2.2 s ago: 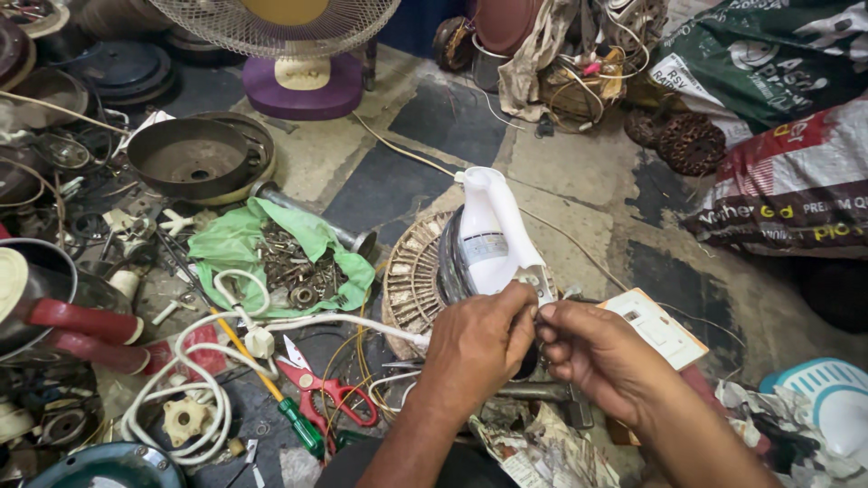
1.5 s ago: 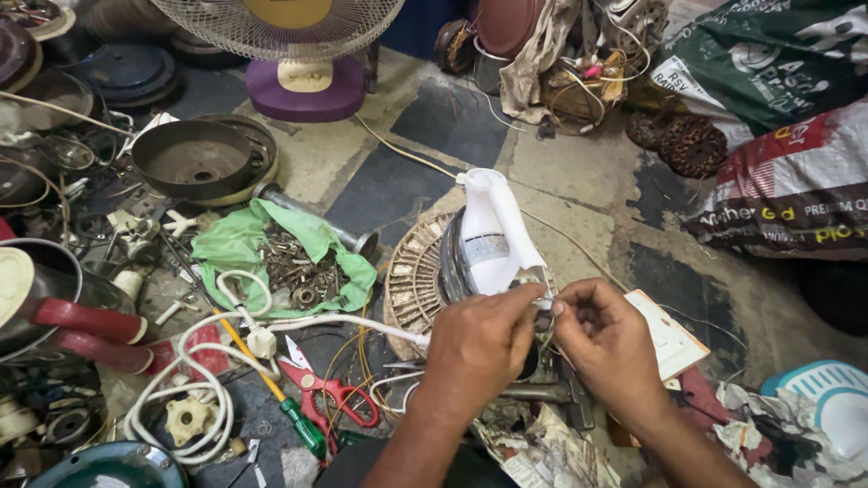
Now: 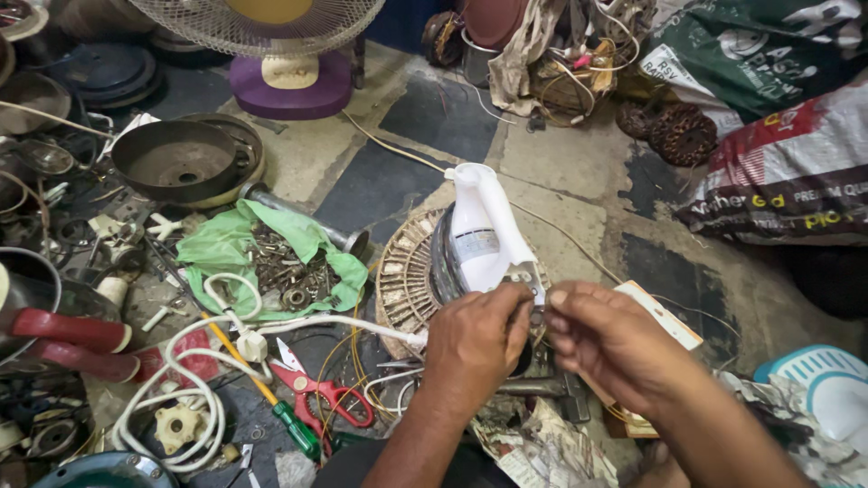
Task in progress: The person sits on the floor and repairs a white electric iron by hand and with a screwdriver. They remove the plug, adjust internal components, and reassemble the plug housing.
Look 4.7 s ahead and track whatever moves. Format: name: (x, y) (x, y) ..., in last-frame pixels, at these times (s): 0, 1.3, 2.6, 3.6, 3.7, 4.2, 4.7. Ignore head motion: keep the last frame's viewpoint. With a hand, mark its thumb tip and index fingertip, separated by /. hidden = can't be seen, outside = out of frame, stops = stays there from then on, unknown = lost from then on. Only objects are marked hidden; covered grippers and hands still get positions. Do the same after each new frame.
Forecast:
left hand: (530, 309)/(523, 300) (531, 310)/(525, 302) (532, 341)/(516, 343) (515, 340)/(503, 345) (516, 341)/(506, 342) (519, 340)/(510, 344) (520, 336)/(518, 346)
right hand: (561, 302)/(553, 310) (544, 312)/(540, 311) (533, 315)/(529, 327) (532, 319)/(521, 333) (528, 313)/(521, 330) (523, 317)/(518, 326) (537, 324)/(523, 332)

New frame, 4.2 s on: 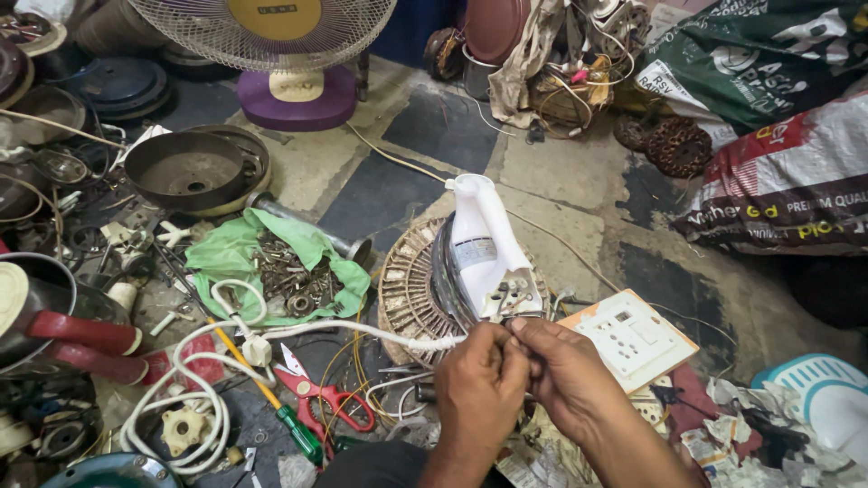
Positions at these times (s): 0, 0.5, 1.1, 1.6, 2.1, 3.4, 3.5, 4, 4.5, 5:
left hand: (516, 345)/(507, 349) (517, 341)/(516, 351) (517, 346)/(506, 347) (498, 337)/(498, 304) (509, 335)/(508, 312) (502, 306)/(500, 294) (502, 306)/(500, 295) (508, 307)/(501, 299) stops
right hand: (520, 323)/(516, 332) (533, 329)/(520, 338) (528, 326)/(518, 331) (518, 327)/(513, 323) (550, 308)/(544, 311) (525, 323)/(526, 306) (527, 323)/(526, 304) (524, 321)/(524, 303) (531, 314)/(525, 300) (535, 310)/(532, 291)

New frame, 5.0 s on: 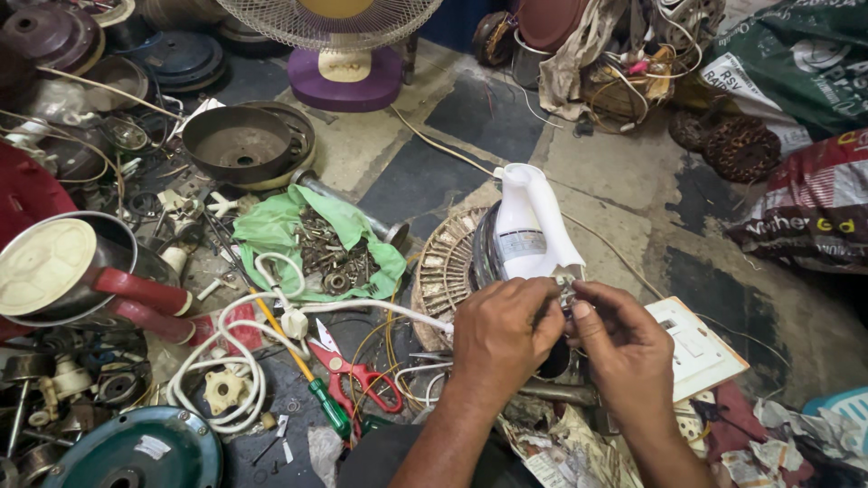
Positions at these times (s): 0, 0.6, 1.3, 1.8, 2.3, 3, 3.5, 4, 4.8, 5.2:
left hand: (557, 304)/(552, 291) (556, 311)/(549, 294) (553, 308)/(547, 294) (505, 333)/(515, 322) (537, 391)/(540, 362) (547, 308)/(567, 291) (546, 305)/(555, 284) (542, 309)/(553, 288) (518, 299)/(528, 275) (526, 310)/(555, 278)
right hand: (578, 309)/(575, 289) (572, 301)/(569, 298) (587, 305)/(589, 296) (586, 385)/(585, 364) (559, 413)/(561, 395) (576, 315)/(566, 307) (568, 304)/(562, 301) (571, 305)/(566, 301) (562, 308)/(561, 299) (564, 318)/(563, 305)

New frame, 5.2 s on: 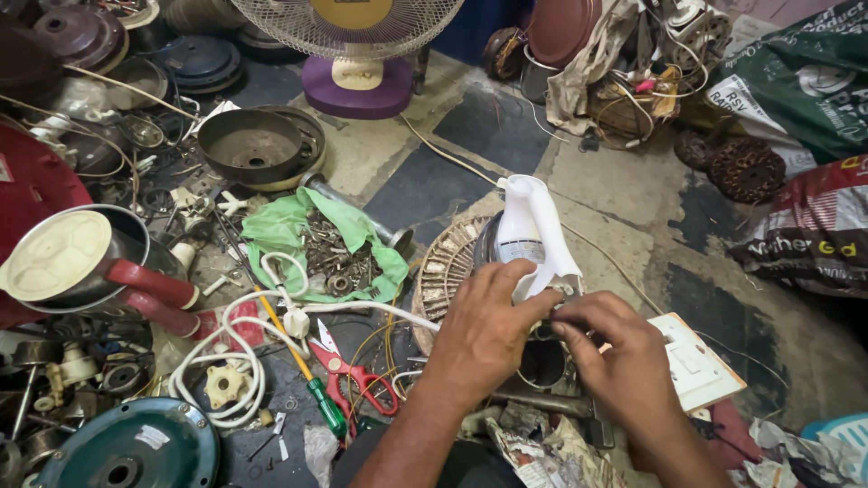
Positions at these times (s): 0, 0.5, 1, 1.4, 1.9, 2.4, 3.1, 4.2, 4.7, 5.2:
white power cord with plug: (364, 304) (366, 303) (365, 305) (364, 305) (365, 306) (362, 307) (359, 304) (364, 321) stops
left hand: (525, 320)/(554, 289) (537, 320)/(544, 295) (538, 318)/(551, 294) (551, 319)/(555, 299) (532, 315)/(555, 288) (513, 315)/(515, 283) (539, 338)/(544, 311) (549, 358)/(547, 333) (541, 354)/(539, 332) (538, 350)/(535, 334)
right hand: (561, 329)/(561, 316) (563, 326)/(567, 313) (565, 317)/(569, 305) (575, 318)/(580, 306) (573, 314)/(570, 301) (551, 311)/(555, 299) (565, 311)/(566, 303) (551, 309)/(556, 300) (588, 311)/(581, 307) (561, 308)/(560, 302)

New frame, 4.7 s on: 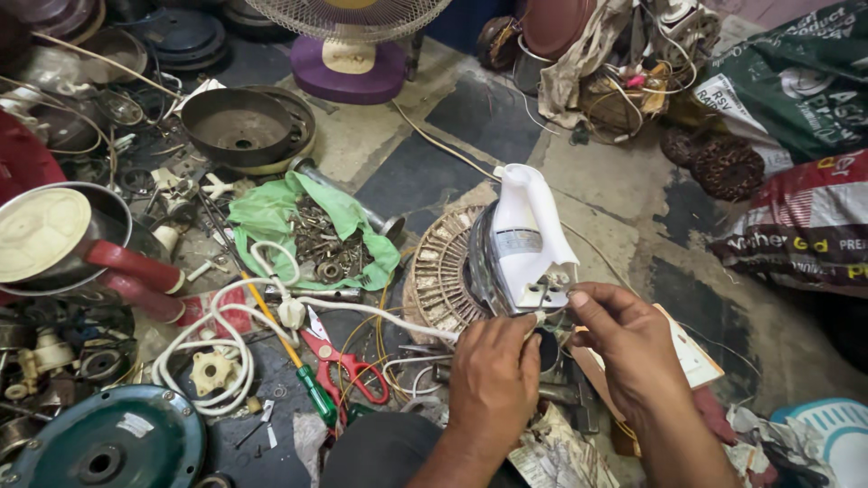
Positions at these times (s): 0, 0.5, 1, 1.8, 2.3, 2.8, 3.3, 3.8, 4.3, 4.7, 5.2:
left hand: (533, 341)/(531, 319) (530, 337)/(527, 322) (532, 340)/(523, 330) (531, 342)/(527, 332) (532, 341)/(527, 329) (532, 339)/(525, 328) (523, 299)/(512, 272) (537, 295)/(525, 265) (526, 299)/(518, 266) (535, 287)/(520, 258) (530, 287)/(520, 261)
right hand: (577, 300)/(571, 296) (551, 296)/(551, 291) (550, 295)/(553, 286) (549, 299)/(551, 289) (541, 295)/(549, 287) (541, 295)/(555, 288) (542, 289)/(556, 300) (544, 290)/(567, 304) (538, 287)/(559, 306) (540, 284)/(561, 301) (562, 292)/(566, 304)

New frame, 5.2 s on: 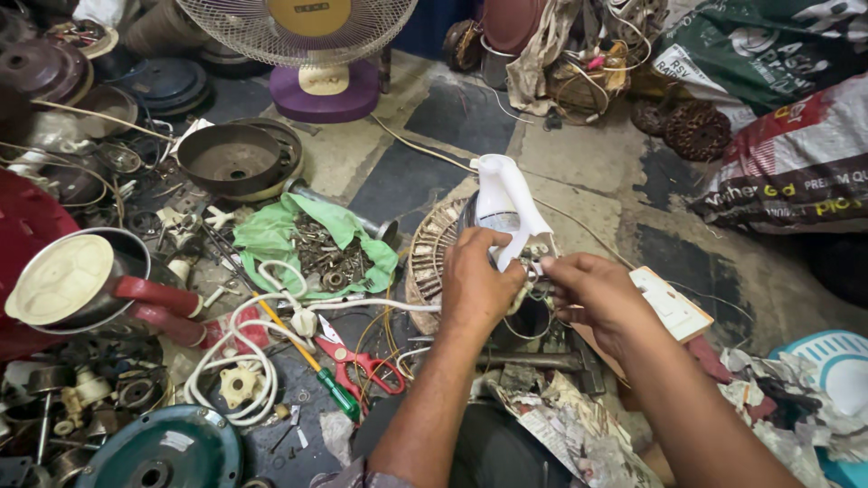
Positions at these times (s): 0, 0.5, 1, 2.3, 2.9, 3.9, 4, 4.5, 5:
right hand: (546, 265)/(553, 275) (534, 269)/(542, 263) (530, 270)/(537, 269) (531, 269)/(534, 267) (533, 267)/(543, 273) (535, 265)/(544, 264) (558, 278)/(564, 276) (703, 399)/(696, 391) (584, 378)/(584, 333)

